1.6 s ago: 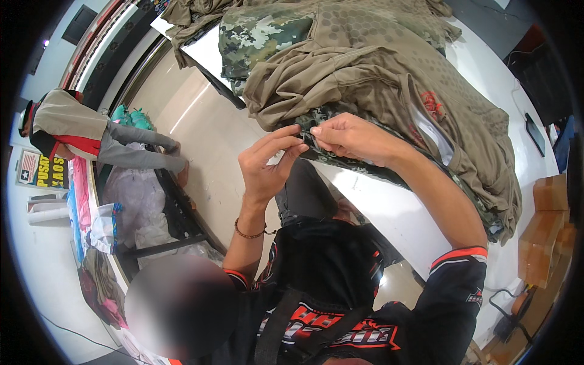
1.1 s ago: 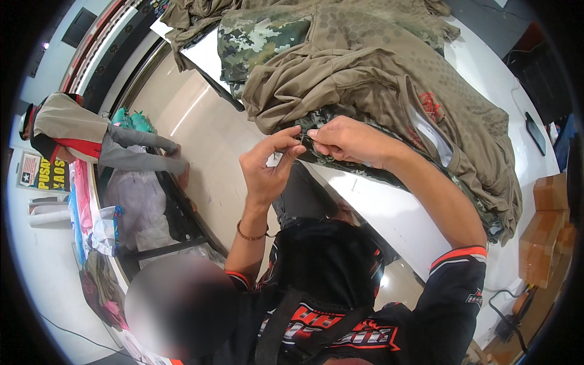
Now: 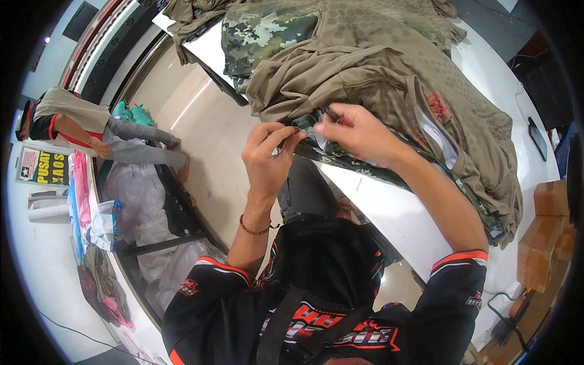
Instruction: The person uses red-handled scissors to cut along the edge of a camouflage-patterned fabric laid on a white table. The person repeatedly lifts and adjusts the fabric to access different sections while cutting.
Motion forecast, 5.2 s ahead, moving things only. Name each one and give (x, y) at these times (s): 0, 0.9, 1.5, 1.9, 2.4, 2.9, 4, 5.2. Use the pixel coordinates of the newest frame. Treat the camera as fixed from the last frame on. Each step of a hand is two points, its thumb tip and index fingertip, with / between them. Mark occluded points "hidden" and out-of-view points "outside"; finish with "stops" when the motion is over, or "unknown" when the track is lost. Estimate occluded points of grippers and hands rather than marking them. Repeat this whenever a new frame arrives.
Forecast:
red-handled thread scissors: (330, 114) (318, 137) (311, 138) (349, 109) (351, 89) (368, 90) (503, 226) (538, 187)
camouflage-patterned fabric: (383, 172) (396, 143) (396, 144) (377, 169) (381, 157) (368, 148) (399, 160) (398, 143)
left hand: (299, 137)/(292, 129) (298, 144)/(291, 141) (295, 152)/(291, 148) (240, 134)/(230, 121) (296, 112)/(301, 112) (295, 114)/(301, 104) (271, 94)/(276, 91) (271, 99)/(271, 76)
right hand: (316, 123)/(329, 131) (317, 124)/(328, 161) (311, 130)/(329, 156) (325, 129)/(344, 125) (339, 103)/(342, 108) (350, 88)/(355, 81) (495, 228)/(501, 220) (530, 176)/(529, 174)

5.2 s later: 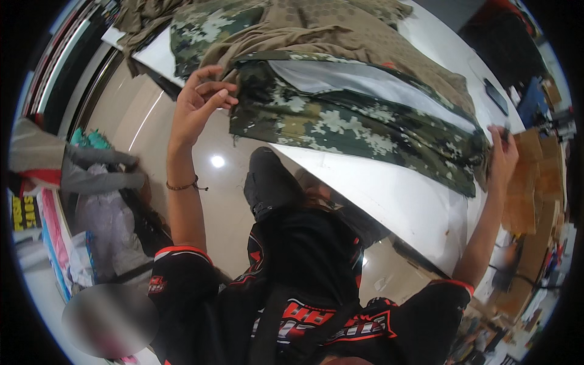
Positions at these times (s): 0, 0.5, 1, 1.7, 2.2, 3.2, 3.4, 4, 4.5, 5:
red-handled thread scissors: (505, 137) (344, 133) (271, 118) (294, 122) (273, 108) (293, 138) (290, 136) (295, 123) (289, 122) (287, 125)
camouflage-patterned fabric: (356, 114) (333, 102) (338, 99) (350, 100) (345, 98) (339, 97) (339, 96) (340, 98) (349, 103) (352, 103)
left hand: (223, 91)/(221, 69) (241, 137)/(232, 124) (246, 142)/(240, 132) (266, 133)/(258, 126) (261, 138)/(256, 136) (267, 132)/(263, 132) (267, 134)/(262, 134) (226, 163)/(222, 160) (235, 135)/(230, 133) (255, 129)/(250, 128)
right hand: (495, 128)/(493, 127) (325, 139)/(334, 142) (267, 124)/(255, 116) (284, 128)/(275, 119) (277, 108)/(280, 122) (276, 121)/(282, 145) (273, 119)/(280, 143) (276, 101)/(282, 130) (276, 131)/(264, 115) (276, 132)/(270, 120)

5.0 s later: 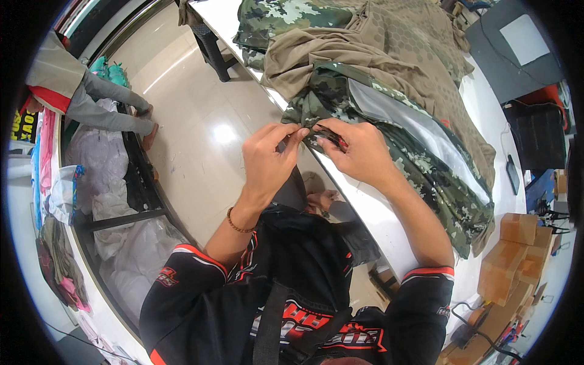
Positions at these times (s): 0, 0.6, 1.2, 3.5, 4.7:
red-handled thread scissors: (336, 140) (342, 132) (341, 120) (323, 132) (333, 139)
camouflage-patterned fabric: (403, 144) (401, 145) (412, 146) (413, 153) (410, 148)
left hand: (303, 131)/(298, 128) (184, 120)/(185, 110) (309, 128)/(308, 114) (299, 138)/(297, 134) (273, 136)/(266, 118)
right hand: (322, 142)/(320, 128) (325, 138)/(328, 124) (325, 117)/(327, 108) (320, 123)/(337, 149) (320, 121)/(337, 148)

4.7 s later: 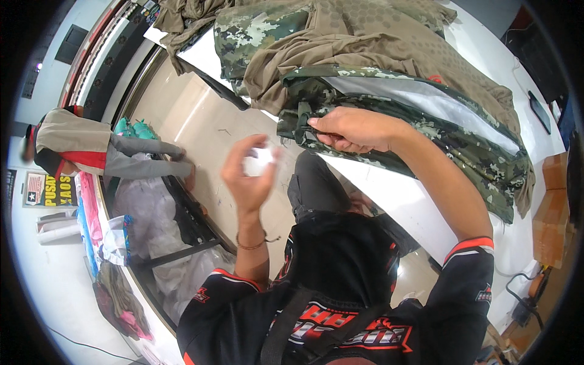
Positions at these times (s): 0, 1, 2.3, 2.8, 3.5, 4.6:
red-handled thread scissors: (328, 135) (323, 138) (506, 74) (528, 217) (526, 213) (514, 211)
camouflage-patterned fabric: (406, 119) (409, 119) (422, 137) (436, 130) (477, 159) (430, 139)
left hand: (276, 150)/(264, 136) (295, 138)/(292, 134) (332, 130)/(339, 119) (470, 206)/(477, 197) (491, 158)/(492, 146) (368, 136)/(374, 119)
right hand: (310, 123)/(335, 143) (309, 124)/(332, 148) (485, 58)/(465, 51) (511, 216)/(517, 208) (520, 204)/(519, 207) (495, 204)/(501, 202)

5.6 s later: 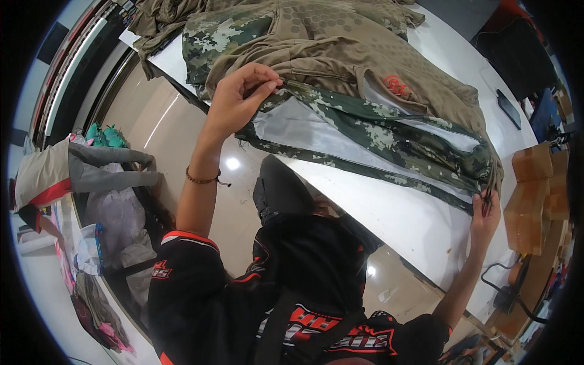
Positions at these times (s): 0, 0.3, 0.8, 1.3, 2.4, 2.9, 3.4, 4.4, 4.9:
red-handled thread scissors: (485, 201) (485, 204) (515, 161) (505, 182) (497, 194) (499, 200) (456, 180) (282, 127) (293, 128)
camouflage-patterned fabric: (365, 137) (366, 137) (382, 125) (405, 137) (409, 153) (380, 133) (352, 133) (361, 125) (364, 124)
left hand: (274, 89)/(275, 80) (249, 123)/(246, 105) (232, 47)/(235, 44) (283, 94)/(282, 79) (428, 158)/(437, 142) (290, 109)/(294, 97) (238, 127)/(237, 121) (244, 123)/(243, 114) (261, 139)/(256, 127)
right hand: (477, 196)/(481, 197) (476, 196)/(479, 197) (508, 155)/(509, 157) (492, 175)/(491, 175) (488, 187)/(488, 184) (492, 195)/(492, 190) (454, 184)/(451, 176) (283, 128)/(271, 116) (273, 130)/(273, 126)

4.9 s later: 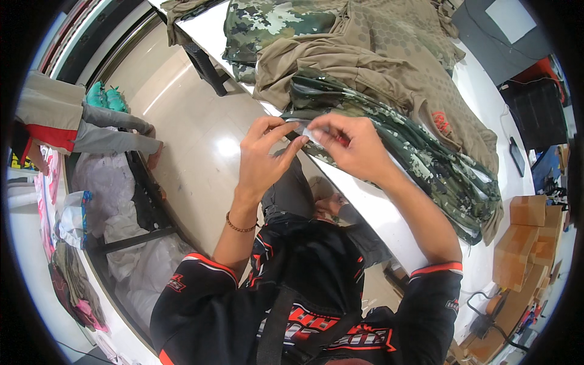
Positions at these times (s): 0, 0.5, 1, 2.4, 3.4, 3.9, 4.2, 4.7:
red-handled thread scissors: (338, 137) (353, 105) (329, 136) (324, 147) (322, 146) (316, 139) (325, 136) (338, 111)
left hand: (298, 139)/(297, 126) (265, 171)/(262, 170) (279, 135)/(271, 122) (295, 143)/(292, 139) (298, 147)/(293, 144) (290, 166)/(293, 163) (225, 156)/(224, 143) (303, 144)/(293, 128)
right hand: (318, 135)/(316, 129) (339, 100)/(328, 98) (310, 140)/(304, 115) (314, 128)/(318, 155) (308, 129)/(315, 154) (306, 123)/(313, 146) (302, 141)/(301, 123) (324, 116)/(315, 105)

